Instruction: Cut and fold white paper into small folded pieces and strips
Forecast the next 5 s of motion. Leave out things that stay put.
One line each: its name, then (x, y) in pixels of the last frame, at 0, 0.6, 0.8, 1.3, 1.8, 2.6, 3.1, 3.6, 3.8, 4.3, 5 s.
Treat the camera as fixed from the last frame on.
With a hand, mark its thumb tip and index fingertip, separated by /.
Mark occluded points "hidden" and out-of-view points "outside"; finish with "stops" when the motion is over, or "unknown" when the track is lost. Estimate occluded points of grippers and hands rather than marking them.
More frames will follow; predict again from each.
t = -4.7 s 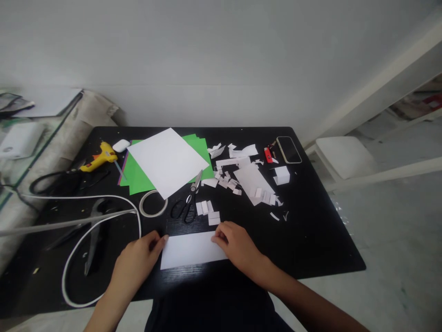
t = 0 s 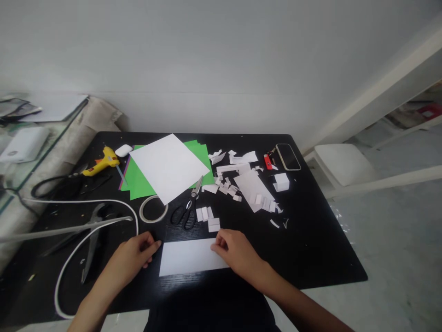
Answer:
creased white paper sheet: (198, 255) (199, 256) (199, 256) (198, 256) (198, 256) (198, 255) (198, 258) (198, 258) (203, 256) (204, 242) (204, 231)
left hand: (163, 242)/(152, 252) (166, 239)/(151, 255) (165, 239)/(151, 254) (166, 237)/(151, 254) (167, 239)/(150, 256) (168, 239)/(151, 254) (167, 239)/(150, 255) (165, 247)/(166, 238) (172, 254)/(174, 234) (180, 233)/(172, 220) (174, 230)/(154, 208)
right hand: (213, 247)/(216, 249) (213, 247)/(216, 249) (214, 247)/(216, 250) (213, 247)/(216, 250) (214, 247)/(216, 249) (215, 272)/(214, 258) (217, 276)/(213, 255) (218, 264)/(215, 250) (223, 244)/(221, 236) (228, 216)/(225, 213) (235, 212)/(237, 206)

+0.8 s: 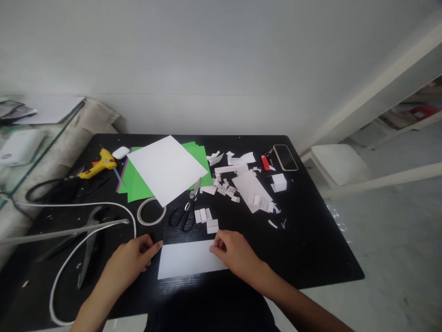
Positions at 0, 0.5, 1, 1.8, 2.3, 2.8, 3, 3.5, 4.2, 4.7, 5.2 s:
creased white paper sheet: (198, 258) (197, 258) (197, 258) (197, 257) (197, 260) (197, 260) (202, 258) (202, 244) (202, 233) (201, 226) (205, 255)
left hand: (164, 242)/(149, 257) (164, 240)/(149, 257) (165, 241)/(149, 258) (166, 241)/(149, 257) (166, 241)/(149, 258) (163, 249)/(164, 240) (171, 257)/(173, 236) (178, 235)/(170, 222) (172, 232)/(152, 211) (177, 240)/(174, 228) (173, 247)/(173, 253)
right hand: (212, 249)/(215, 251) (212, 249)/(214, 251) (212, 249)/(214, 251) (214, 274)/(213, 260) (216, 278)/(212, 256) (217, 266)/(214, 251) (221, 245)/(220, 237) (227, 217)/(223, 214) (234, 213)/(235, 207) (227, 229)/(227, 217) (231, 233)/(233, 236)

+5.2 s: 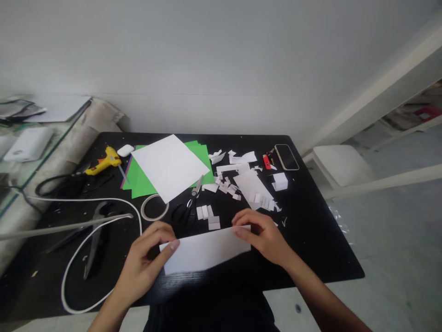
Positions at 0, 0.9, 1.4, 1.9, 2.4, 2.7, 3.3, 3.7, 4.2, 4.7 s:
left hand: (176, 240)/(176, 247) (198, 259)/(203, 241) (201, 257)/(206, 239) (188, 260)/(187, 240) (182, 260)/(180, 240) (182, 261)/(180, 241) (182, 260)/(180, 240) (182, 260)/(180, 239) (189, 254)/(190, 247) (207, 235)/(202, 248)
right hand: (232, 228)/(234, 231) (210, 259)/(198, 241) (230, 250)/(222, 239) (231, 246)/(222, 240) (202, 250)/(197, 251) (192, 239)/(196, 245) (217, 232)/(220, 243) (235, 229)/(239, 243) (225, 230)/(228, 240) (217, 239)/(217, 242)

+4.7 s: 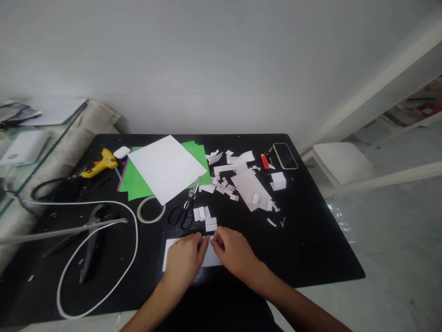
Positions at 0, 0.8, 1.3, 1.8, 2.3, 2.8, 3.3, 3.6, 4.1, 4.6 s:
left hand: (204, 237)/(199, 250) (164, 240)/(160, 254) (163, 240)/(156, 258) stops

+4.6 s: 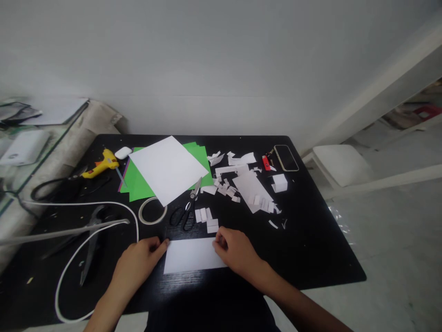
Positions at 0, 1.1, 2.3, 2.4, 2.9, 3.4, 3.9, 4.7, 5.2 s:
right hand: (217, 243)/(217, 245) (217, 244)/(217, 246) (217, 244)/(217, 246) (217, 243)/(217, 246) (216, 243)/(217, 246) (217, 243)/(218, 246) (220, 246)/(221, 250) (232, 269)/(226, 245) (231, 259)/(226, 240)

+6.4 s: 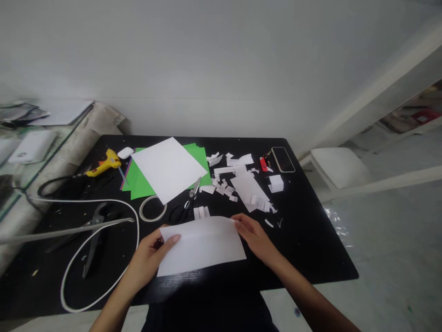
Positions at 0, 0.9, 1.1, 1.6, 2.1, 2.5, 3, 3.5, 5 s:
creased white paper sheet: (202, 245) (204, 231) (203, 231) (201, 223) (218, 231) (215, 234) (210, 224) (210, 201) (215, 229)
left hand: (181, 236)/(177, 242) (178, 226)/(171, 227) (180, 231)/(177, 225) (177, 237)/(174, 230) (179, 205)/(183, 196) (204, 186)/(204, 193) (206, 190)/(207, 195) (207, 190)/(207, 196) (209, 183)/(208, 189)
right hand: (232, 219)/(229, 226) (233, 216)/(240, 219) (230, 223)/(233, 217) (230, 224)/(232, 213) (220, 215)/(219, 201) (210, 193)/(213, 183) (208, 193)/(212, 190) (209, 190)/(211, 191) (212, 182)/(213, 186)

